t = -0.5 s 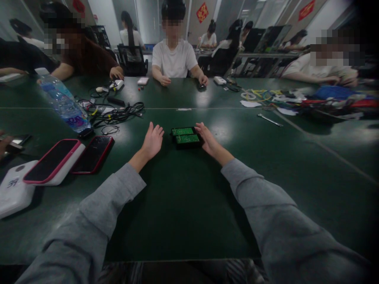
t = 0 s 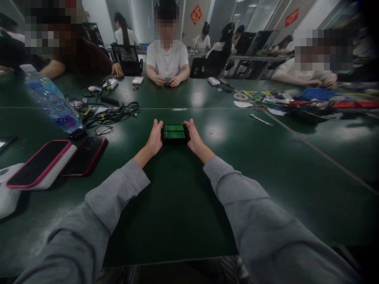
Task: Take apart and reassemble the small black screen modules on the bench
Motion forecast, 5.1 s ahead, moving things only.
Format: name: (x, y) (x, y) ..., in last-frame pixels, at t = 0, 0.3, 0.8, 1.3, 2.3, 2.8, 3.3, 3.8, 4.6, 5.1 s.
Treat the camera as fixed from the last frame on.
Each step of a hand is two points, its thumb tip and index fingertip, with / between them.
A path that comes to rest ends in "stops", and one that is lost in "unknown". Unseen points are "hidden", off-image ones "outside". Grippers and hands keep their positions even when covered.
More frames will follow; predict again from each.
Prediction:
left hand: (155, 119)/(164, 120) (155, 119)/(161, 119) (158, 122)/(163, 121) (160, 125)/(161, 121) (159, 128)/(159, 132) (158, 128)/(158, 131) (157, 128)/(157, 131) (157, 129)/(158, 131) (150, 124)/(153, 124) (160, 129)/(160, 125)
right hand: (192, 118)/(183, 121) (191, 117)/(181, 117) (189, 119)/(183, 118) (189, 121)/(180, 120) (186, 126)/(184, 129) (184, 128)/(182, 130) (184, 128)/(183, 130) (184, 128)/(182, 130) (171, 147)/(176, 124) (175, 149)/(175, 133)

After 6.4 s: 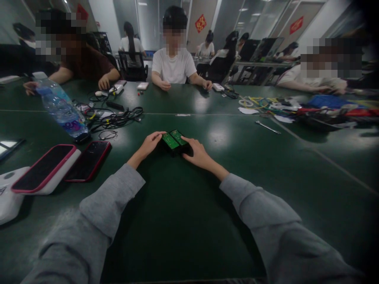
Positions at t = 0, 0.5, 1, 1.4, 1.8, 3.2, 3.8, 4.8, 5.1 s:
green circuit board with small screen: (178, 138) (175, 142) (175, 143) (175, 143) (174, 144) (173, 142) (180, 147) (187, 143) (187, 143)
green circuit board with small screen: (170, 141) (165, 144) (165, 144) (165, 145) (165, 146) (164, 145) (164, 147) (161, 146) (160, 146)
black module case: (180, 142) (176, 147) (176, 147) (175, 148) (175, 148) (174, 146) (179, 152) (186, 145) (186, 145)
black module case: (169, 144) (165, 148) (165, 149) (164, 150) (164, 150) (164, 149) (164, 152) (161, 150) (161, 150)
left hand: (162, 135)/(166, 133) (160, 138)/(167, 135) (160, 137)/(167, 136) (160, 137)/(167, 137) (161, 136)/(169, 136) (167, 148)/(164, 136) (163, 144)/(163, 137) (156, 141)/(158, 137) (156, 141)/(158, 136)
right hand: (183, 153)/(181, 137) (179, 160)/(176, 146) (179, 159)/(176, 148) (180, 159)/(177, 148) (181, 159)/(177, 148) (175, 164)/(170, 148) (185, 151)/(182, 149) (186, 147)/(189, 140) (186, 150)/(189, 141)

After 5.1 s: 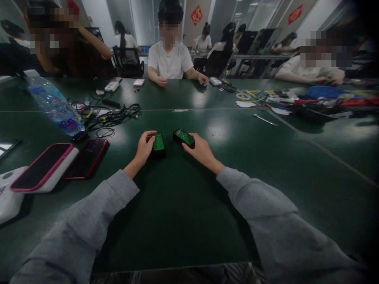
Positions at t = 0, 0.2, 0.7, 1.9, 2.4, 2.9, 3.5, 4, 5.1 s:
black module case: (184, 140) (188, 136) (189, 135) (186, 134) (203, 127) (200, 132) stops
black module case: (159, 146) (159, 146) (159, 146) (160, 147) (160, 147) (160, 147) (162, 146) (163, 143) (169, 136)
right hand: (183, 145)/(187, 135) (190, 142)/(192, 130) (190, 141)/(194, 130) (188, 142)/(189, 130) (204, 133)/(208, 123) (207, 130)/(208, 123) (159, 158)/(161, 142) (164, 148)/(169, 138) (171, 147)/(164, 136)

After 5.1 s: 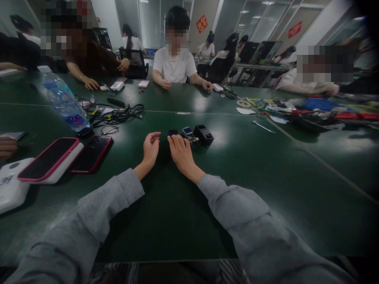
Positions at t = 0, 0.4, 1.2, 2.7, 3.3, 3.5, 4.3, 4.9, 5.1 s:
black module case: (173, 136) (173, 139) (155, 138) hidden (161, 138) stops
left hand: (157, 140)/(159, 134) (161, 142)/(165, 141) (142, 132)/(147, 133) unknown
right hand: (174, 147)/(168, 137) (170, 150)/(170, 138) (161, 154)/(153, 140) (172, 151)/(172, 140) (174, 150)/(169, 139) stops

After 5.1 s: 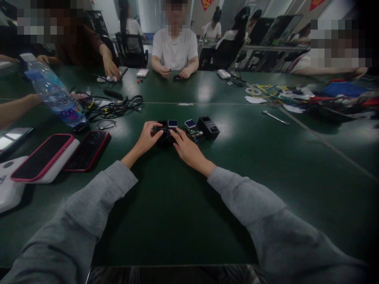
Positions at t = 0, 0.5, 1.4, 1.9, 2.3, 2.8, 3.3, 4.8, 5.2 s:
green circuit board with small screen: (194, 129) (189, 123) (183, 132) stops
black module case: (208, 128) (208, 128) (208, 128) (208, 128) (208, 128) (208, 128) (205, 126) (192, 131) (193, 130)
right hand: (176, 144)/(170, 131) (185, 135)/(179, 129) (187, 135)/(183, 127) (183, 138)/(182, 127) (183, 138)/(181, 126) (186, 135)/(185, 123) (204, 129)/(207, 121) (199, 129)/(194, 125) (190, 135)/(190, 124)

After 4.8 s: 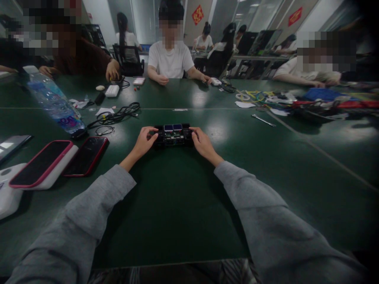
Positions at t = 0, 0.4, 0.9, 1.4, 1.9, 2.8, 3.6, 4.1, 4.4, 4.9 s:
black module case: (187, 134) (187, 134) (186, 131) (186, 131) (186, 131) (189, 133) (194, 132) (192, 133) (192, 132) (266, 171)
left hand: (157, 135)/(157, 131) (157, 134)/(157, 131) (156, 135)/(157, 131) (169, 147)/(172, 135) (167, 146)/(169, 136) (161, 136)/(162, 132) stops
right hand: (193, 133)/(189, 129) (185, 138)/(185, 128) (185, 139)/(182, 130) (181, 144)/(177, 132) (181, 144)/(177, 135) (187, 136)/(186, 133) (203, 128)/(199, 127) (197, 131)/(196, 129) (199, 128)/(202, 124) (269, 178)/(272, 159)

